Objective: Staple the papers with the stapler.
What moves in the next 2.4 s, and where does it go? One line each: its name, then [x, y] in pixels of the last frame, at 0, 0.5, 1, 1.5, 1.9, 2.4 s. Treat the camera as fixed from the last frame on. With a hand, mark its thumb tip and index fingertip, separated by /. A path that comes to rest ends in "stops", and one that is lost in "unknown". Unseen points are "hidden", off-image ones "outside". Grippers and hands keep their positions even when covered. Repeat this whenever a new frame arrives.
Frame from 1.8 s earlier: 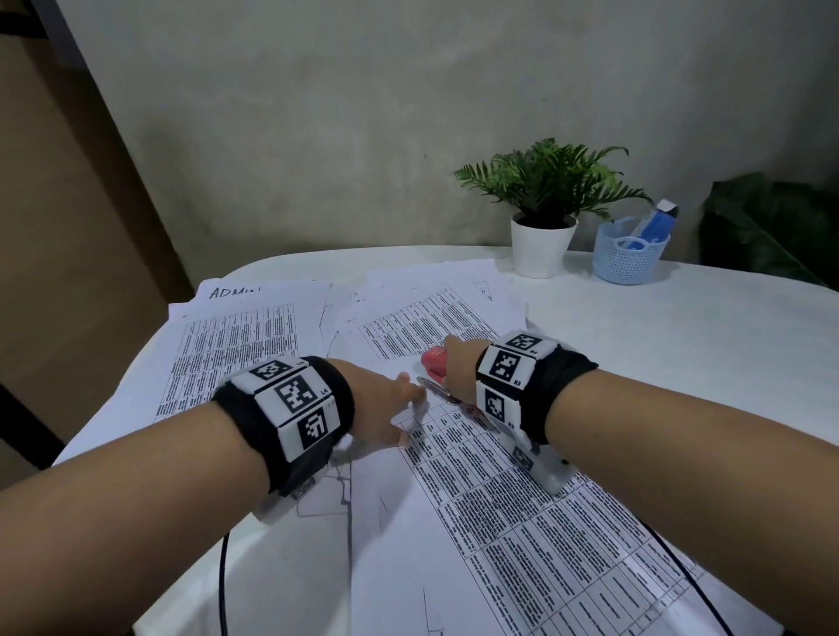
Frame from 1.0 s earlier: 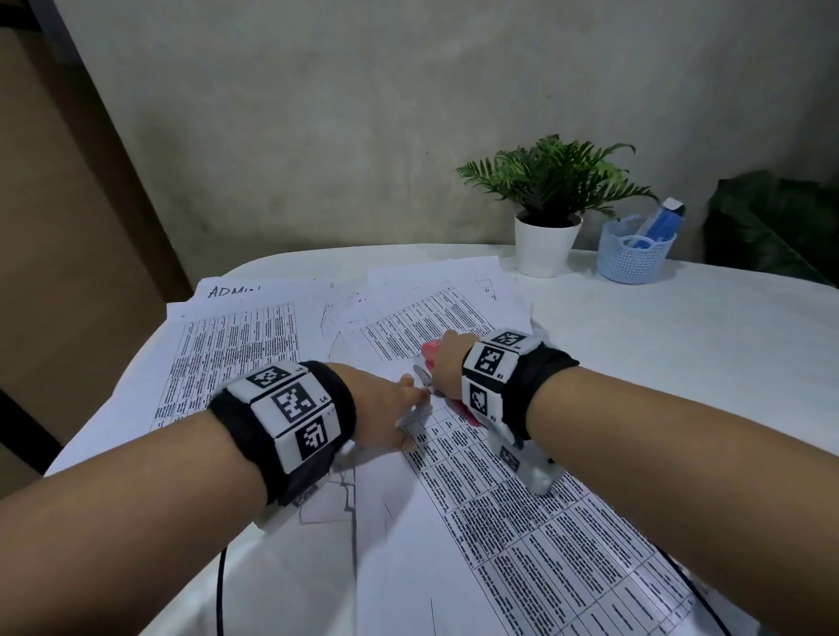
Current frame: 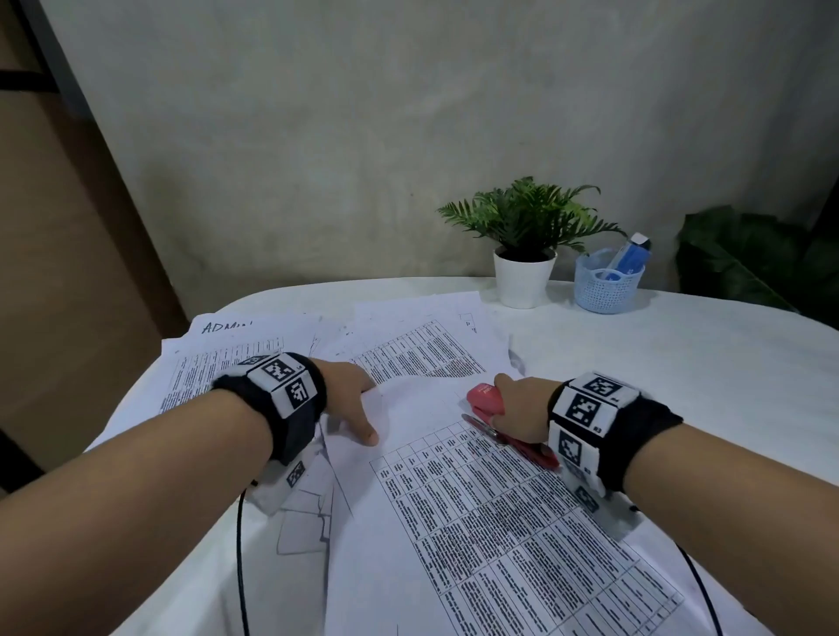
red stapler: [501, 418] [499, 421] [497, 402] [485, 419] [492, 423] [486, 419]
set of printed table sheets: [492, 522] [507, 539] [320, 417] [240, 395] [218, 389] [218, 389]
set of printed table sheets: [419, 350] [419, 350] [419, 350] [419, 350] [419, 350] [423, 395]
left hand: [378, 443]/[371, 421] [401, 560]/[407, 543] [243, 362]/[245, 354] [150, 353]/[150, 347] [321, 351]/[317, 350] [368, 351]/[352, 329]
right hand: [481, 410]/[501, 395] [488, 417]/[503, 401] [481, 399]/[498, 376] [471, 411]/[484, 392] [476, 407]/[489, 395] [484, 405]/[495, 405]

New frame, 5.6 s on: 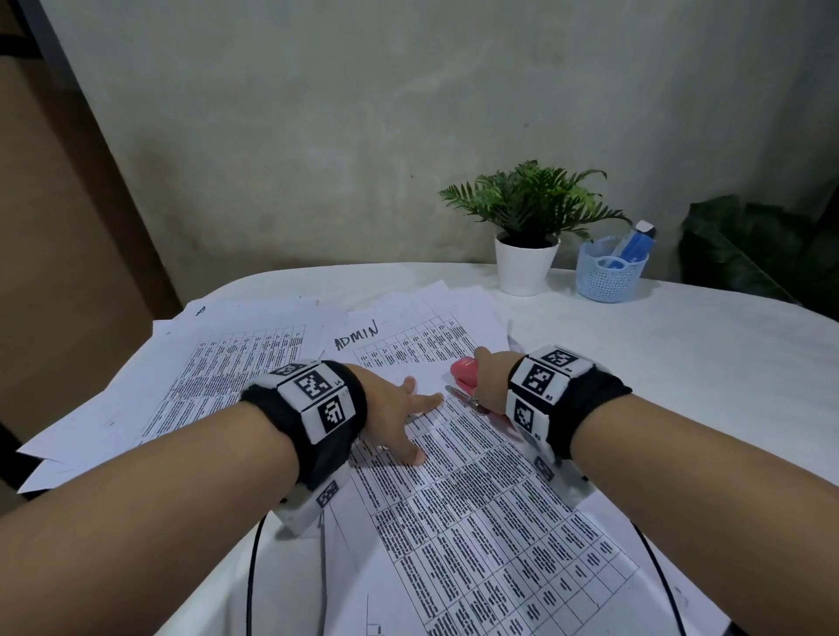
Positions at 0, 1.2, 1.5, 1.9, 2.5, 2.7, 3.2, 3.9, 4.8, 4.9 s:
red stapler: [467, 380] [469, 391] [466, 376] [461, 378] [455, 370] [458, 372] [479, 396] [446, 396] [437, 390] [433, 386]
left hand: [423, 460]/[440, 391] [424, 458]/[441, 390] [424, 458]/[442, 391] [424, 457]/[438, 390] [423, 456]/[439, 389] [424, 456]/[439, 389] [426, 455]/[416, 386] [386, 456]/[404, 395] stops
right hand: [468, 379]/[477, 368] [451, 382]/[467, 376] [463, 373]/[468, 369] [447, 365]/[456, 356] [438, 360]/[447, 357] [440, 370]/[457, 368] [467, 377]/[478, 373] [430, 391]/[441, 388] [425, 372]/[429, 366] [426, 361]/[421, 346]

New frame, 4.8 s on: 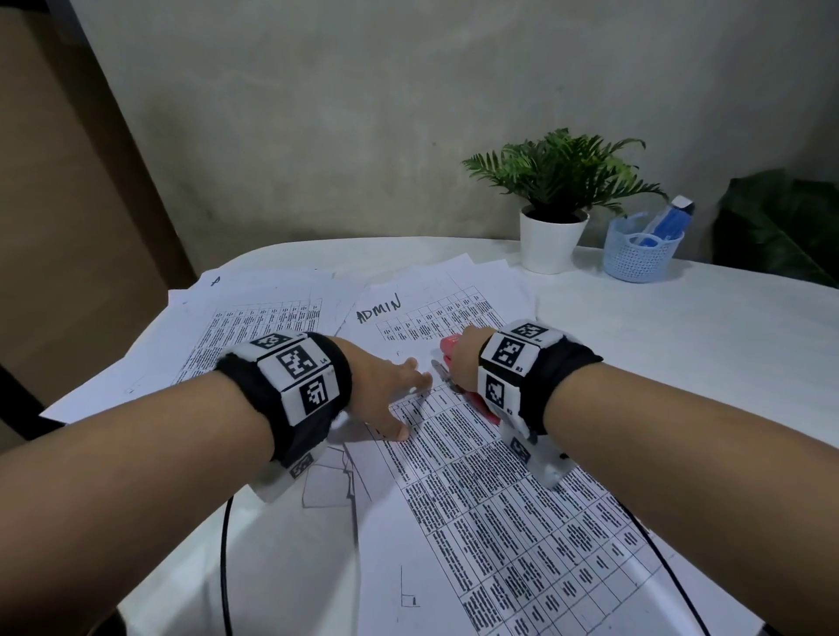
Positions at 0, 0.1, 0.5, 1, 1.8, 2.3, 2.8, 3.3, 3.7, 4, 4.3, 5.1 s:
red stapler: [459, 367] [456, 363] [452, 356] [445, 351] [502, 374] [504, 372] [501, 372] [505, 373] [528, 365] [510, 374] [505, 376] [504, 382]
set of printed table sheets: [496, 492] [493, 489] [490, 487] [488, 484] [489, 466] [505, 459] [507, 471] [525, 494] [336, 414] [208, 324] [229, 345] [234, 342]
printed sheets marked ADMIN: [435, 316] [435, 316] [435, 316] [435, 316] [435, 316] [435, 316] [435, 316] [435, 316] [435, 316] [435, 316] [435, 316] [463, 354]
left hand: [408, 436]/[426, 374] [408, 433]/[426, 371] [407, 431]/[426, 370] [406, 433]/[425, 375] [402, 389]/[403, 333] [395, 393]/[379, 359] [411, 401]/[400, 380] [440, 503]/[434, 476] [283, 341]/[284, 327] [159, 289]/[145, 273] [183, 308]/[167, 269] [387, 311]/[370, 283]
right hand: [448, 349]/[451, 343] [449, 337]/[444, 322] [445, 352]/[452, 342] [440, 351]/[451, 337] [483, 357]/[497, 348] [492, 356]/[502, 350] [489, 357]/[499, 351] [494, 365]/[501, 355] [503, 354]/[525, 341] [488, 366]/[505, 354] [483, 370]/[506, 352] [501, 371]/[504, 359]

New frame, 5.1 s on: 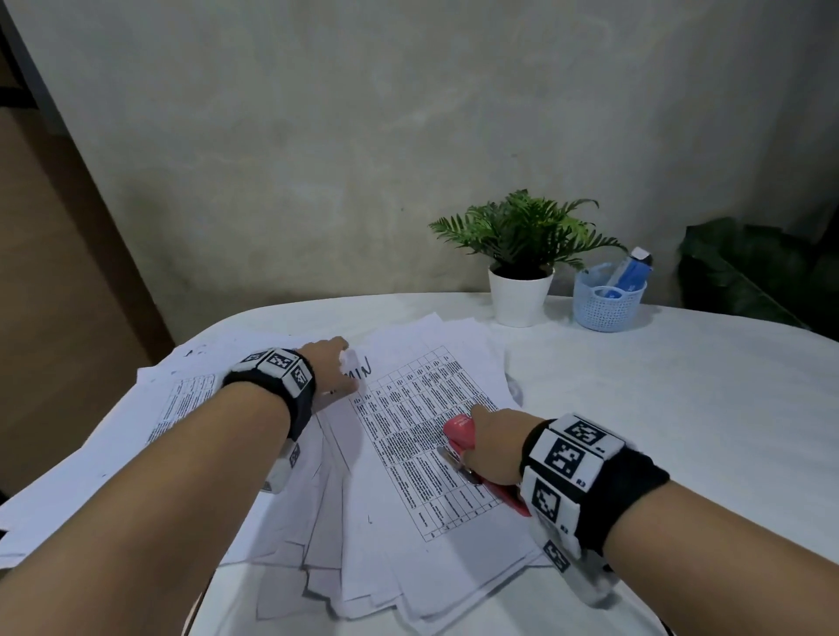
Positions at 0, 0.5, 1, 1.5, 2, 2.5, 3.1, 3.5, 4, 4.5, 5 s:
red stapler: [473, 454] [484, 451] [536, 380] [498, 445] [468, 465] [463, 453] [455, 456] [445, 443] [444, 445] [438, 439] [431, 432]
printed sheets marked ADMIN: [422, 435] [421, 426] [416, 389] [463, 600] [479, 599] stops
left hand: [357, 379]/[342, 349] [360, 325]/[351, 328] [313, 237]/[316, 229] [346, 463]/[347, 436] [372, 476]/[357, 434] [399, 514]/[399, 449] [378, 536]/[405, 448] [389, 535]/[407, 451] [398, 528]/[415, 457] [399, 530]/[416, 457] [398, 531]/[393, 472]
right hand: [468, 443]/[474, 427] [466, 436]/[476, 432] [502, 366]/[521, 347] [471, 443]/[487, 422] [446, 456]/[464, 440] [453, 448]/[461, 439] [445, 448]/[458, 434] [435, 449]/[445, 436] [423, 440]/[437, 430] [425, 435]/[437, 423] [417, 427]/[430, 415]

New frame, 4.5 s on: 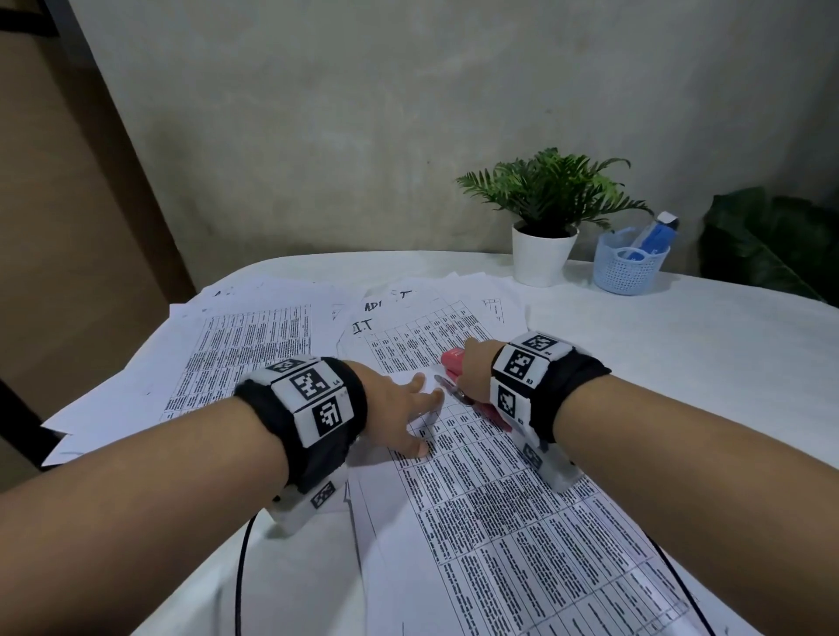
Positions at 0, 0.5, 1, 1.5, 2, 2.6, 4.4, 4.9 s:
red stapler: [463, 378] [456, 371] [456, 373] [477, 387] [460, 394] [456, 386] [439, 376] [496, 390]
printed sheets marked ADMIN: [498, 511] [503, 512] [504, 513] [506, 507] [521, 516] [518, 513] [510, 520] [528, 492]
left hand: [426, 452]/[441, 393] [425, 453]/[419, 405] [424, 453]/[423, 404] [415, 451]/[417, 386] [417, 462]/[423, 381] [423, 456]/[425, 386] [418, 456]/[421, 389] [407, 409]/[398, 360]
right hand: [451, 372]/[461, 364] [444, 365]/[455, 357] [444, 349]/[435, 358] [470, 388]/[477, 367] [442, 383]/[452, 380] [445, 383]/[451, 380] [436, 389]/[434, 383] [479, 384]/[495, 372]

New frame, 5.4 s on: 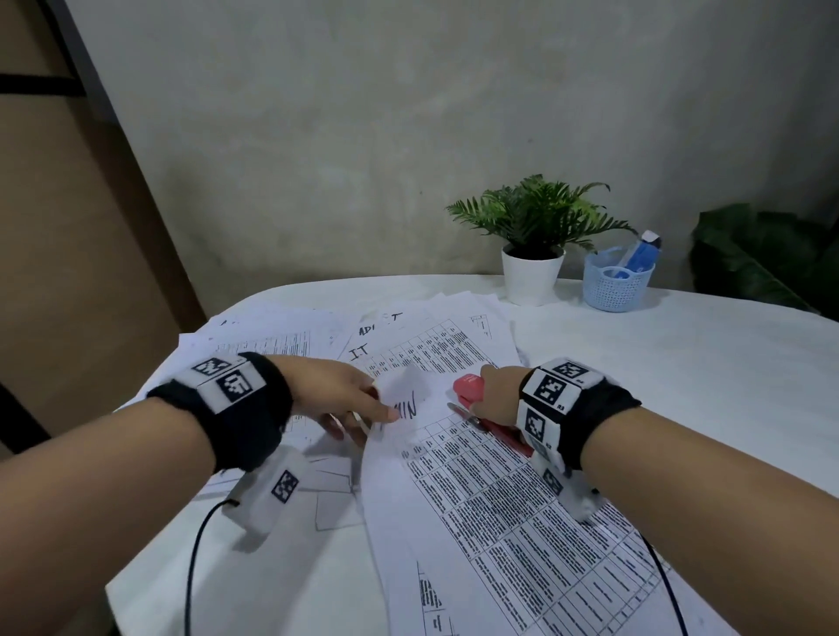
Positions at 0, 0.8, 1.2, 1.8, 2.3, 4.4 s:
red stapler: [482, 408] [482, 381] [478, 399] [475, 406] [472, 404] [479, 409]
printed sheets marked ADMIN: [511, 511] [279, 345] [247, 381] [222, 370] stops
printed sheets marked IT: [430, 354] [430, 354] [430, 354] [430, 354] [438, 385] [491, 540]
left hand: [401, 425]/[387, 428] [188, 344]/[196, 345] [193, 391]/[158, 344] [369, 365]/[335, 393] [391, 355]/[365, 353] [428, 482]/[442, 411]
right hand: [464, 401]/[484, 393] [461, 377]/[484, 364] [458, 396]/[481, 380] [464, 403]/[475, 399] [461, 396]/[473, 389] [473, 408]/[479, 401]

